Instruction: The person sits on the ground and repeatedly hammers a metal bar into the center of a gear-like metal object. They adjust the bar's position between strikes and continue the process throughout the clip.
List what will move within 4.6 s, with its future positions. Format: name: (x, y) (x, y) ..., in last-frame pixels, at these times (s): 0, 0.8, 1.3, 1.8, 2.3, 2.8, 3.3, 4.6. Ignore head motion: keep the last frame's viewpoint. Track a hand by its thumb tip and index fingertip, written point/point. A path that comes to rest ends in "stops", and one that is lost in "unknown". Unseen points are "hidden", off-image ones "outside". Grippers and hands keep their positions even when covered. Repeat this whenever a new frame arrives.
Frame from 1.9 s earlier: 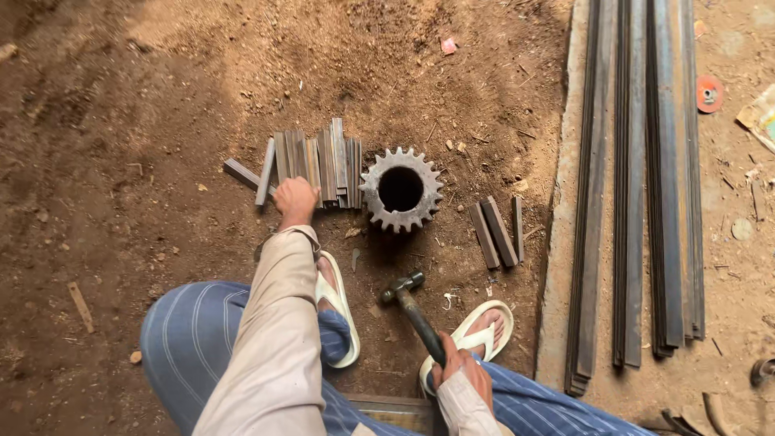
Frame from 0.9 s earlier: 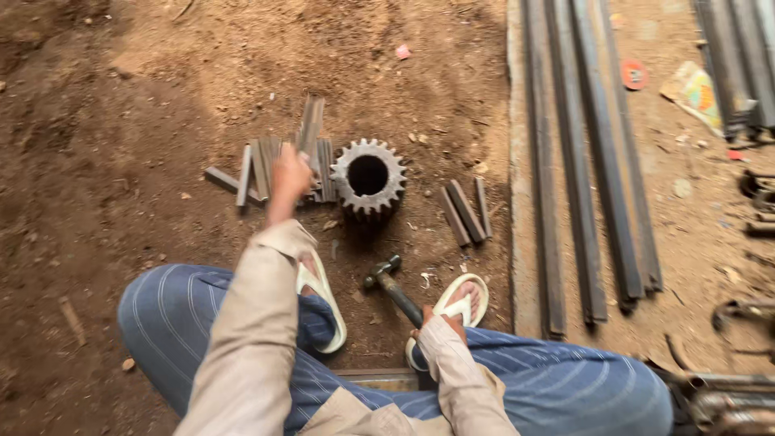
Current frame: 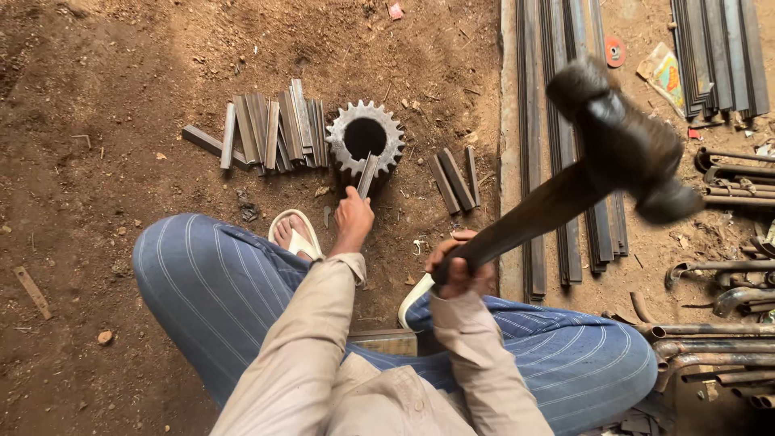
ball-peen hammer: (569, 188) (546, 119) (419, 182) (403, 205) (411, 203) (404, 197) (507, 198) (474, 171)
short angle-iron bar: (367, 178) (366, 187) (366, 186) (365, 182) (386, 120) (368, 164) (371, 178) (367, 183)
left hand: (368, 199)/(354, 198) (372, 202)/(355, 211) (372, 202)/(356, 211) (373, 202)/(355, 210) (373, 137)/(376, 127) (377, 186)/(357, 174) (372, 198)/(359, 195) (373, 198)/(359, 204)
right hand: (452, 261)/(457, 238) (468, 244)/(468, 228) (419, 246)/(421, 250) (414, 262)/(422, 265) (417, 257)/(419, 264) (408, 245)/(413, 249) (428, 250)/(435, 237) (426, 256)/(425, 243)

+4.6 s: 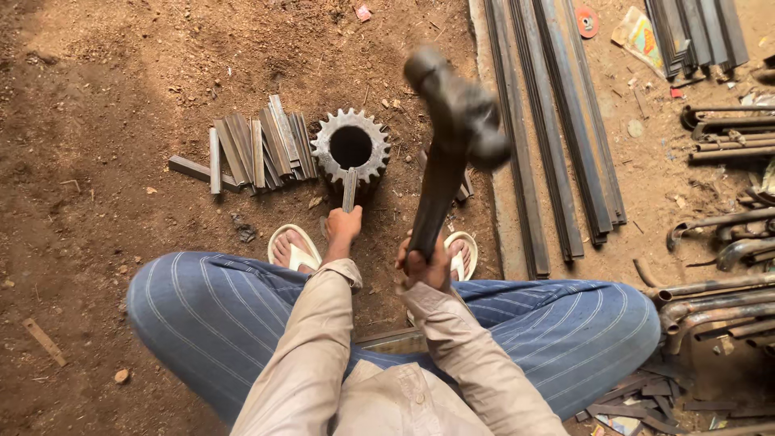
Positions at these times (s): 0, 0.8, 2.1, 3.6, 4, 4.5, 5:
ball-peen hammer: (444, 163) (395, 162) (390, 200) (387, 203) (402, 191) (397, 174) (372, 165)
short angle-iron bar: (350, 191) (349, 190) (346, 160) (343, 141) (348, 144) (342, 149) (342, 147)
left hand: (358, 205)/(345, 213) (358, 207)/(347, 214) (350, 183)/(336, 172) (346, 175)/(334, 157) (344, 179)/(339, 165) (341, 176)/(336, 162) (341, 176)/(333, 163)
right hand: (410, 252)/(409, 240) (399, 244)/(401, 246) (399, 256)/(411, 262) (394, 251)/(402, 259) (398, 251)/(405, 257) (395, 227)/(402, 234) (390, 211)/(398, 218)

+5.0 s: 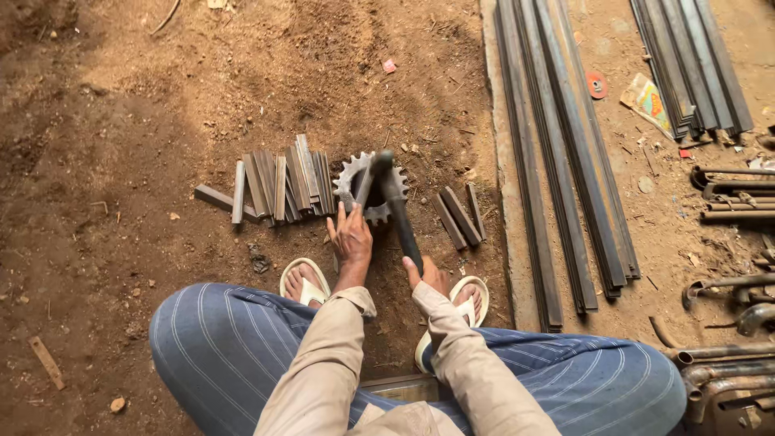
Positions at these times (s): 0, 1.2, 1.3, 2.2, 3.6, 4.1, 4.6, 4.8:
ball-peen hammer: (396, 208) (415, 228) (415, 226) (417, 234) (447, 209) (426, 219) (436, 220) (434, 219)
short angle-iron bar: (364, 188) (361, 163) (360, 178) (365, 176) (370, 177) (385, 171) (392, 168) (392, 172)
left hand: (361, 215)/(355, 202) (376, 175)/(375, 178) (378, 188)/(375, 192) (365, 173)/(378, 179) (374, 201)/(365, 189) (379, 176)/(387, 174) (393, 162)/(403, 171) (389, 181)/(391, 181)
right hand: (411, 253)/(417, 259) (419, 276)/(428, 285) (420, 276)/(428, 286) (419, 282)/(427, 292) (441, 261)/(443, 275) (427, 268)/(430, 282) stops

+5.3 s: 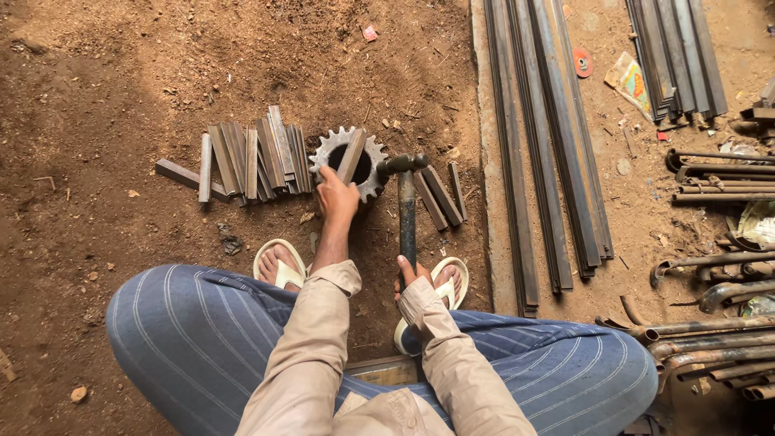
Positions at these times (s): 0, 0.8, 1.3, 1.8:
ball-peen hammer: (407, 208) (375, 187) (400, 198) (395, 211)
left hand: (354, 183)/(331, 172) (343, 185)/(337, 187) (348, 196)/(326, 195) (336, 180)/(338, 187)
right hand: (400, 258)/(399, 271) (380, 244)/(394, 250) (401, 257)/(409, 264) (400, 261)/(408, 270)

